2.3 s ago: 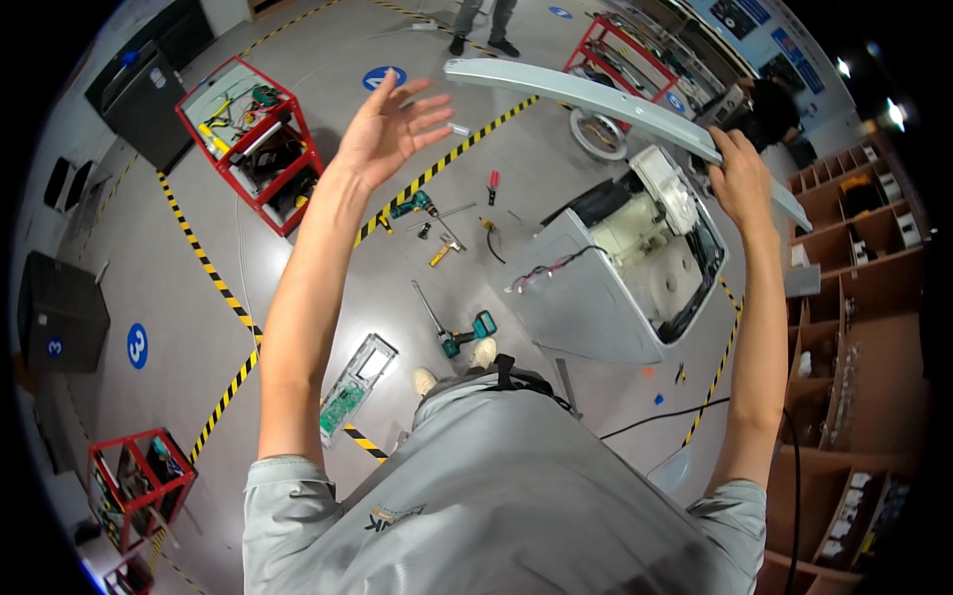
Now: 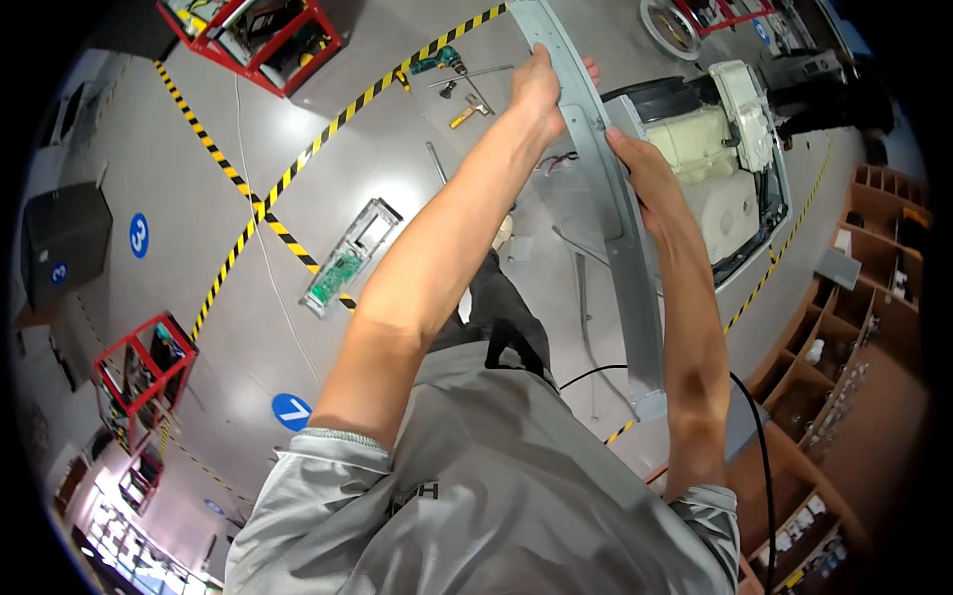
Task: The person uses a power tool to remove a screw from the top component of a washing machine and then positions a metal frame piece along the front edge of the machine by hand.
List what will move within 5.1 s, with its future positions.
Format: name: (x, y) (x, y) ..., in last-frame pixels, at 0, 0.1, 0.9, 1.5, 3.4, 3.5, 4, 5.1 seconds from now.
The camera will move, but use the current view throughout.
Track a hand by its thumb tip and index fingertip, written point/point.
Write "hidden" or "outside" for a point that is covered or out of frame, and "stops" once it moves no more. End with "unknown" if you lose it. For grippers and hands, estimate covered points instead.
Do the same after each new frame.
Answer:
long grey metal frame bar: (610, 181) (608, 177) (594, 170) (594, 155) (668, 196) (666, 188) (653, 169) (719, 125)
left hand: (531, 44)/(571, 52) (525, 46)/(565, 49) (503, 47)/(538, 40) (495, 30)/(532, 23) (710, 141)/(699, 178) (683, 156)/(675, 176) (623, 191)/(612, 205) (703, 74)/(697, 91)
right hand: (606, 126)/(585, 141) (605, 129)/(587, 144) (588, 121)/(589, 141) (583, 108)/(589, 131) (715, 206)/(726, 189) (709, 212)/(725, 192) (728, 166)/(699, 166) (741, 184)/(724, 162)

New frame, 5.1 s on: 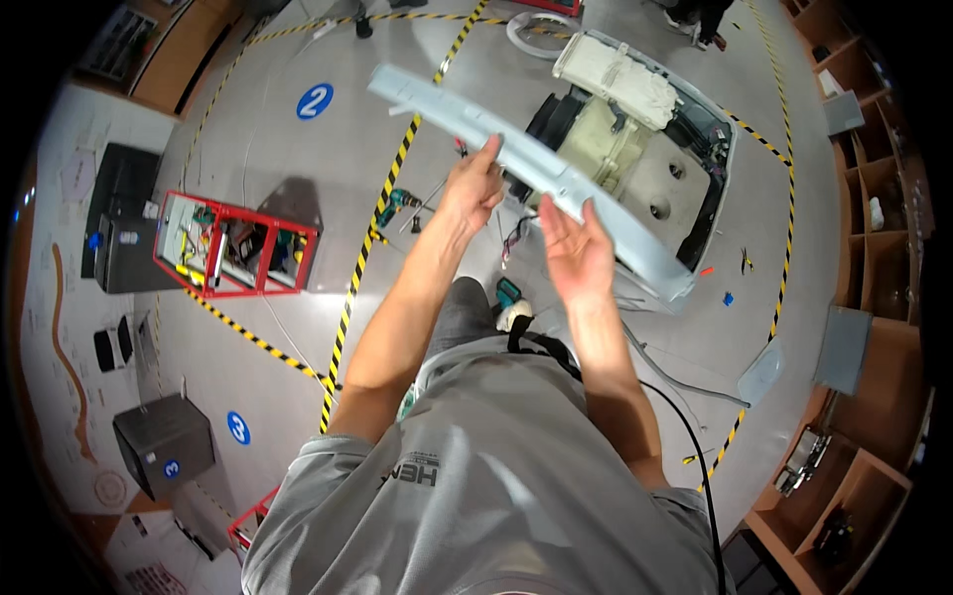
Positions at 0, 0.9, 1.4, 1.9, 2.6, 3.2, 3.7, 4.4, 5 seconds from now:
long grey metal frame bar: (536, 164) (532, 62) (567, 109) (571, 118) (576, 112) (524, 85) (565, 74) (571, 109) (576, 115)
left hand: (488, 135)/(500, 151) (534, 36)/(526, 48) (581, 88)/(572, 101) (583, 96)/(576, 110) (584, 89)/(579, 105) (526, 58)/(531, 70) (570, 38)/(567, 53) (570, 101)/(569, 109) (575, 109)/(573, 112)
right hand: (593, 199)/(569, 189) (541, 176)/(528, 176) (518, 201)/(516, 206) (522, 213)/(520, 217) (530, 225)/(528, 228) (533, 181)/(530, 186) (543, 176)/(570, 152) (523, 188)/(527, 185) (530, 194)/(532, 192)

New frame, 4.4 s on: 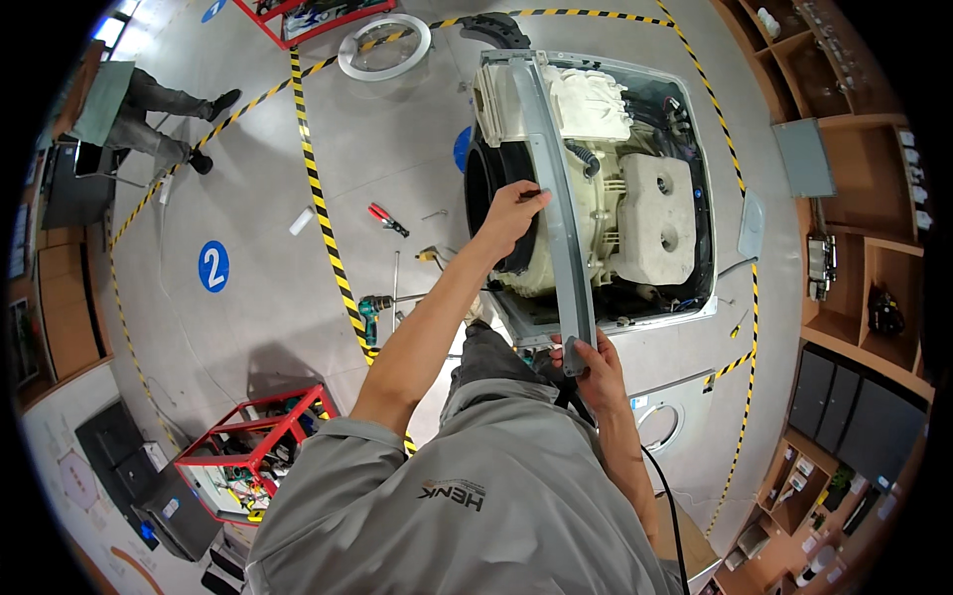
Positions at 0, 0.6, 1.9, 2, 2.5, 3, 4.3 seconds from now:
long grey metal frame bar: (560, 205) (556, 196) (547, 215) (548, 216) (546, 215) (544, 197) (538, 189)
left hand: (550, 191)/(548, 196) (550, 187)/(546, 188) (549, 222)/(542, 233) (551, 224)/(544, 234) (551, 225)/(544, 235) (552, 228)/(537, 243) (550, 233)/(543, 247)
right hand: (578, 341)/(570, 325) (572, 326)/(566, 314) (564, 315)/(569, 304) (565, 316)/(570, 305) (569, 313)/(570, 303) (567, 320)/(571, 314) (567, 325)/(569, 322)

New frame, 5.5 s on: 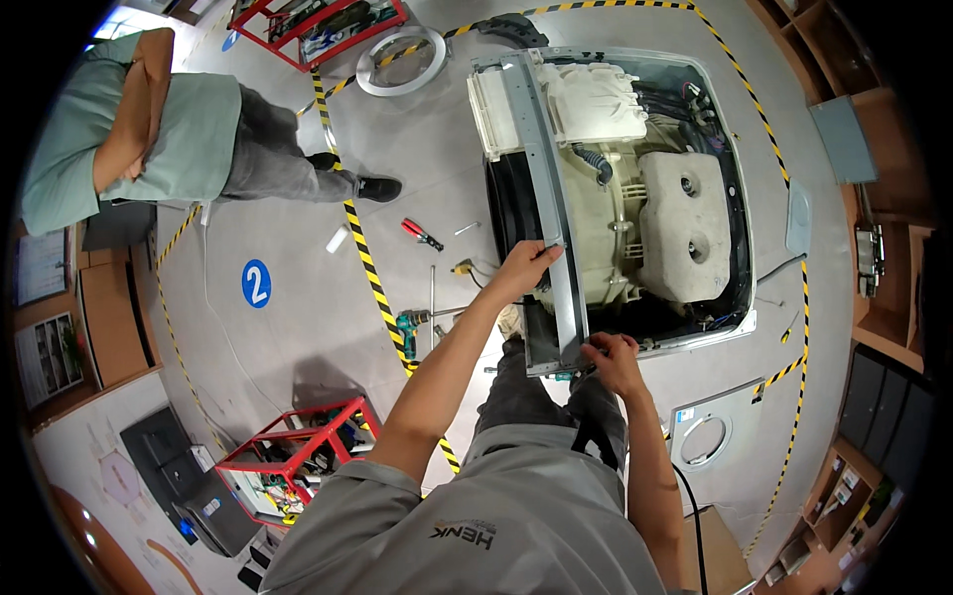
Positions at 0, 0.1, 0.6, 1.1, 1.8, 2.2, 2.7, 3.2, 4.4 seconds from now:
long grey metal frame bar: (548, 201) (552, 204) (555, 227) (557, 243) (558, 246) (555, 237) (549, 215) (549, 207) (488, 66)
left hand: (563, 250)/(553, 268) (565, 250)/(553, 266) (550, 266)/(539, 277) (559, 337)/(551, 338) (561, 334)/(552, 334) (562, 333)/(553, 337) (561, 334)/(551, 337) (561, 335)/(553, 337) (541, 311)/(545, 320)
right hand: (585, 351)/(589, 345) (586, 350)/(590, 345) (611, 337)/(613, 327) (586, 347)/(589, 340) (586, 345)/(588, 339) (585, 343)/(588, 338) (585, 344)/(587, 338) (585, 345)/(589, 338) (595, 333)/(587, 342)

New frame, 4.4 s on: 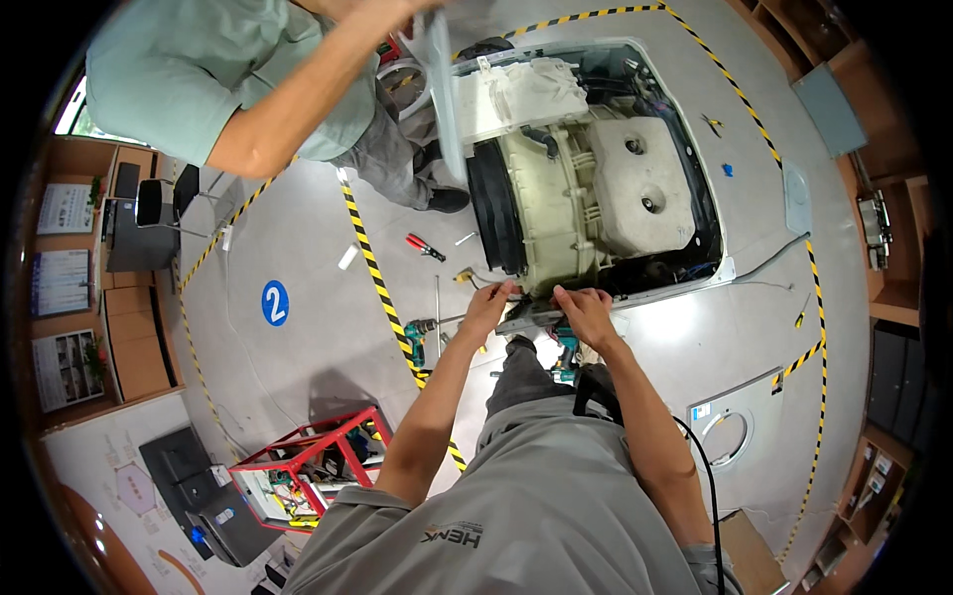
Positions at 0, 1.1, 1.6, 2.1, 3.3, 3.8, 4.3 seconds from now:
long grey metal frame bar: (439, 74) (439, 74) (439, 74) (439, 74) (494, 192) stops
left hand: (509, 279)/(517, 291) (519, 297)/(509, 307) (520, 296)/(510, 305) (519, 293)/(511, 304) (525, 281)/(518, 287) stops
right hand: (557, 290)/(557, 306) (553, 293)/(557, 304) (553, 294)/(558, 303) (564, 290)/(567, 295) (555, 310)/(557, 305) stops

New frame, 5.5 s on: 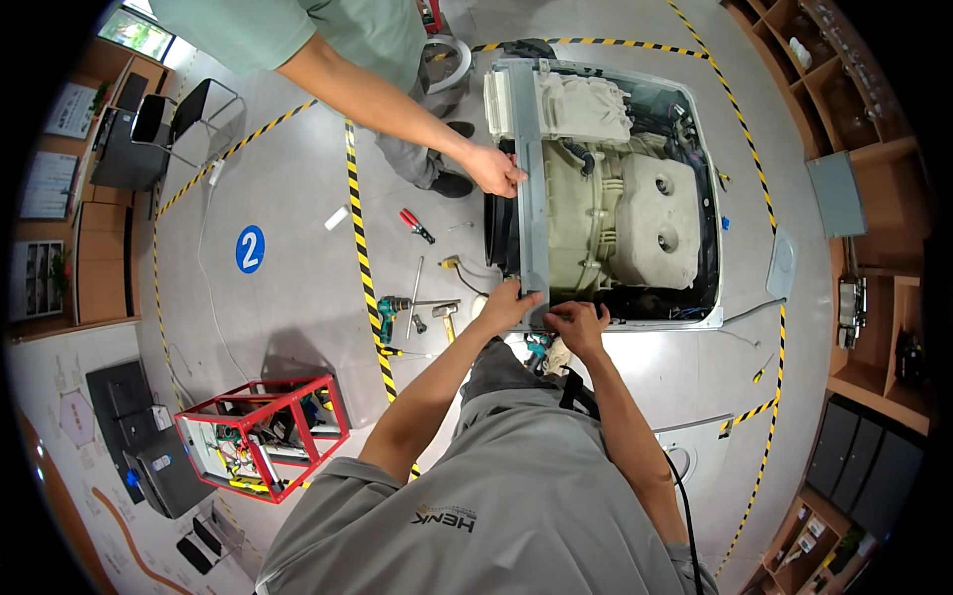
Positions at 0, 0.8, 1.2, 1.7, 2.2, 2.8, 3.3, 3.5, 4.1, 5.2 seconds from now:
long grey metal frame bar: (532, 186) (532, 189) (535, 205) (530, 217) (528, 235) (522, 254) (520, 266) (522, 267) (532, 267) (542, 264)

